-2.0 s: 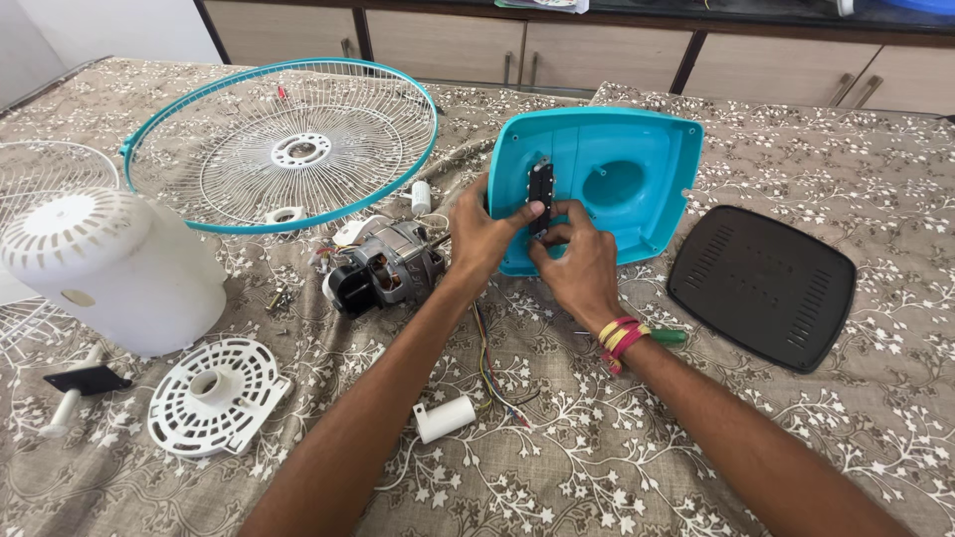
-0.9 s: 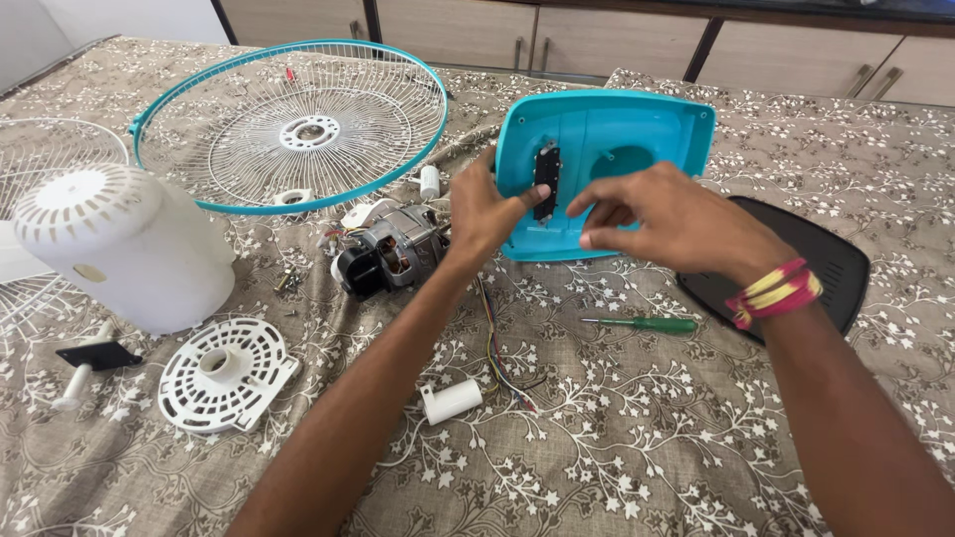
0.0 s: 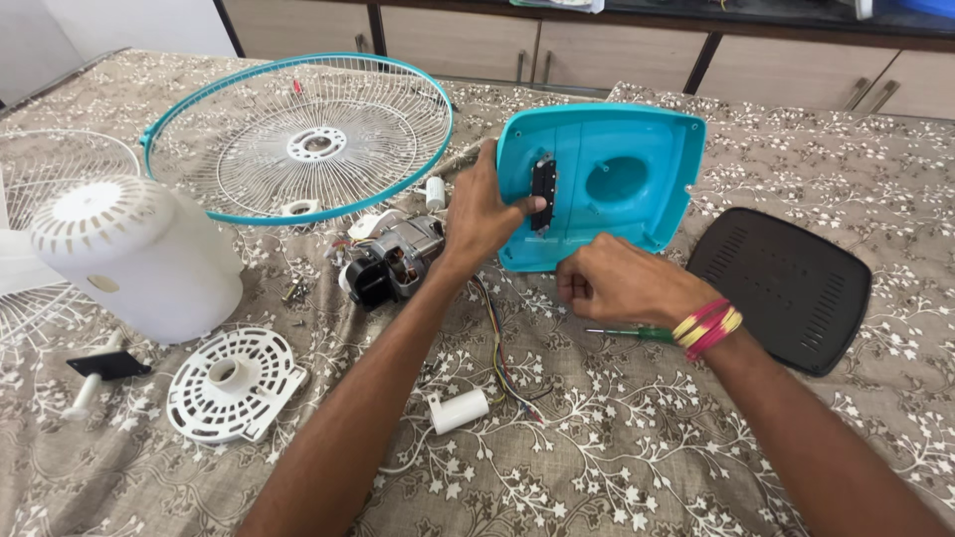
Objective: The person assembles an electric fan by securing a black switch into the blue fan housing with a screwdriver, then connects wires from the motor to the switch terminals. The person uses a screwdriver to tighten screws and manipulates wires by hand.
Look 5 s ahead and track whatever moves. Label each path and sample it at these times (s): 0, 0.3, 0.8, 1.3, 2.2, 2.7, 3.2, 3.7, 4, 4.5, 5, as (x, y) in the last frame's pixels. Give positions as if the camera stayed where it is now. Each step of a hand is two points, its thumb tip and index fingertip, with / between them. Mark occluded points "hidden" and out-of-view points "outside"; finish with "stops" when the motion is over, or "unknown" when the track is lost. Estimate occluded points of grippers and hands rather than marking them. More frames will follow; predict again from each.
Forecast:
right hand: (583, 303)/(573, 300) (593, 304)/(582, 304) (578, 171)/(578, 162) (577, 160)/(580, 154) (565, 294)/(561, 291) (557, 163)/(573, 148) (553, 163)/(563, 144) (544, 161)/(553, 159) (546, 163)/(554, 160) (543, 158)/(562, 162) (543, 153)/(559, 169)

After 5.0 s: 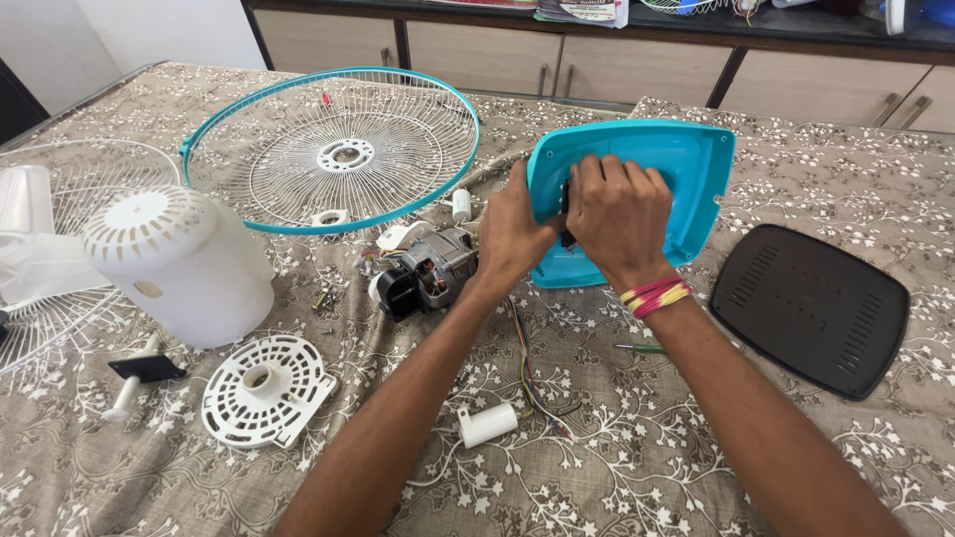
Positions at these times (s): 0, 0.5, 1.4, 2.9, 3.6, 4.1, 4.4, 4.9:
black switch block: (567, 213) (572, 213) (570, 214) (570, 212) (570, 212) (570, 211) (571, 213) (590, 213)
green-handled screwdriver: (649, 348) (649, 348) (649, 348) (649, 348) (649, 348) (649, 348) (680, 350) (679, 200)
left hand: (564, 221)/(531, 179) (572, 225)/(531, 180) (571, 226)/(531, 182) (573, 225)/(529, 173) (573, 225)/(530, 179) (573, 225)/(531, 178) (572, 223)/(530, 161) (588, 231)/(586, 139)
right hand: (574, 167)/(589, 183) (575, 174)/(590, 180) (579, 180)/(584, 174) (625, 225)/(625, 206) (644, 311)/(644, 304) (667, 342)/(660, 334) (673, 354)/(678, 342) (654, 202)/(657, 187)

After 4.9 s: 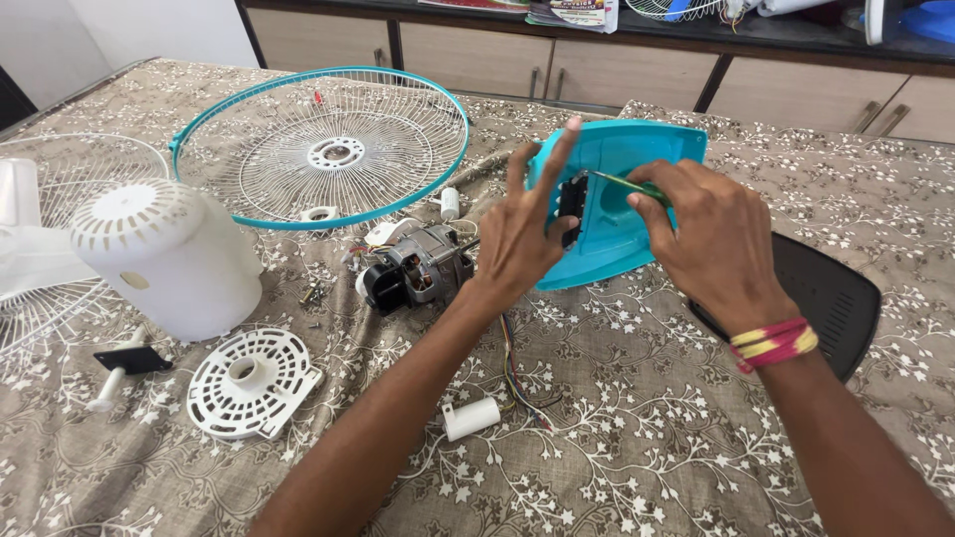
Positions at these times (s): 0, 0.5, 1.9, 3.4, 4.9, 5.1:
green-handled screwdriver: (636, 186) (632, 175) (633, 181) (613, 186) (603, 179) (618, 189)
left hand: (570, 227)/(567, 135) (575, 222)/(587, 157) (575, 226)/(587, 163) (571, 227)/(577, 163) stops
right hand: (631, 197)/(635, 183) (640, 186)/(632, 165) (633, 191)/(629, 173) (619, 176)/(625, 199) (614, 181)/(647, 194) (606, 187)/(639, 186)

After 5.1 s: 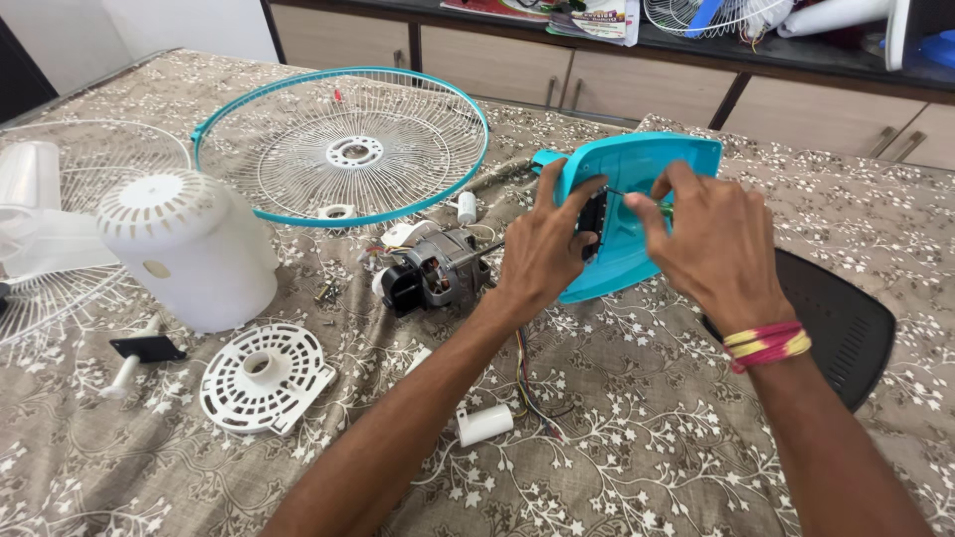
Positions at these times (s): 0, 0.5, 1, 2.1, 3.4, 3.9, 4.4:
green-handled screwdriver: (649, 204) (629, 195) (624, 192) (627, 195) (657, 200) stops
right hand: (632, 201)/(666, 202) (633, 194)/(662, 208) (628, 194)/(656, 201) (635, 196)/(666, 207) (651, 208)/(660, 192) (646, 211)/(654, 196) (643, 212)/(647, 199)

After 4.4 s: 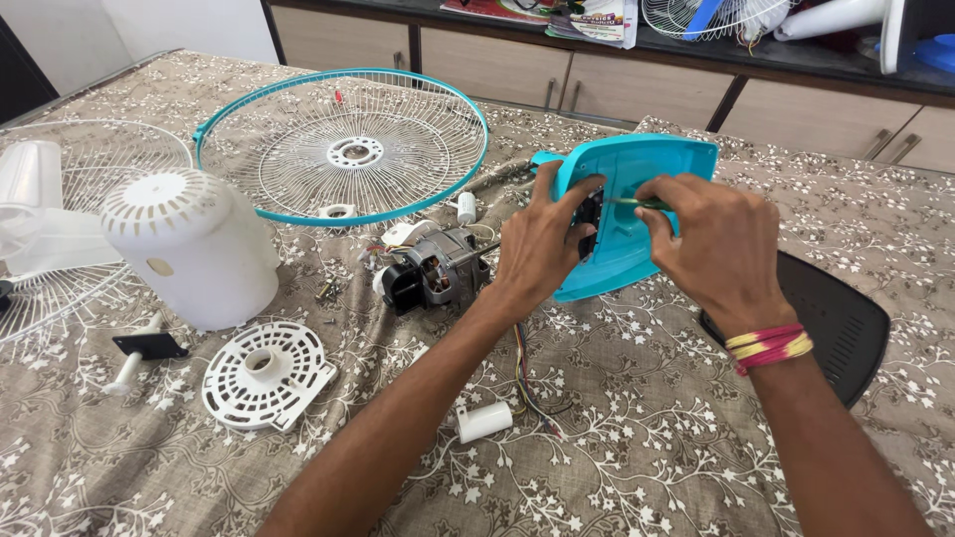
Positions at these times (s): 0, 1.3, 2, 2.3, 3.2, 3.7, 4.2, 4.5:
black switch block: (588, 219) (585, 218) (587, 217) (580, 215) (570, 209) (575, 216) stops
green-handled screwdriver: (651, 204) (623, 198) (631, 208) (646, 250) hidden hidden (694, 335) (694, 335)
left hand: (589, 230)/(600, 181) (589, 231)/(597, 179) (588, 238)/(597, 179) (577, 246)/(593, 158) (570, 242)/(533, 171) (574, 264)/(551, 219) stops
right hand: (642, 212)/(645, 199) (625, 205)/(647, 211) (638, 203)/(623, 242) (662, 260)/(667, 268) (663, 376)/(648, 358) (605, 329)/(599, 326) (591, 273)/(589, 264) (593, 267)/(590, 259)

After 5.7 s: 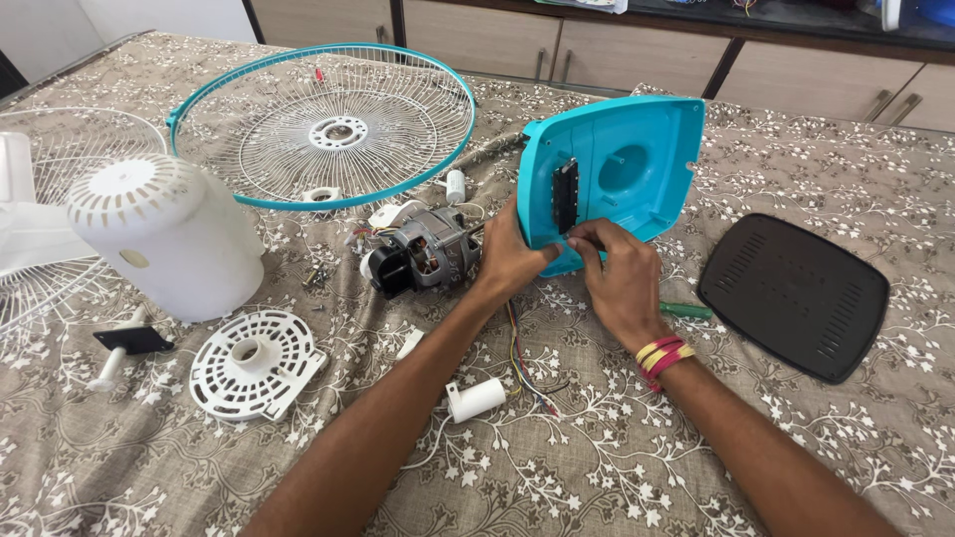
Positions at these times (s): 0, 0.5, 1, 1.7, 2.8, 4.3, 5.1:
left hand: (558, 248)/(541, 200) (571, 244)/(538, 187) (563, 241)/(573, 165) stops

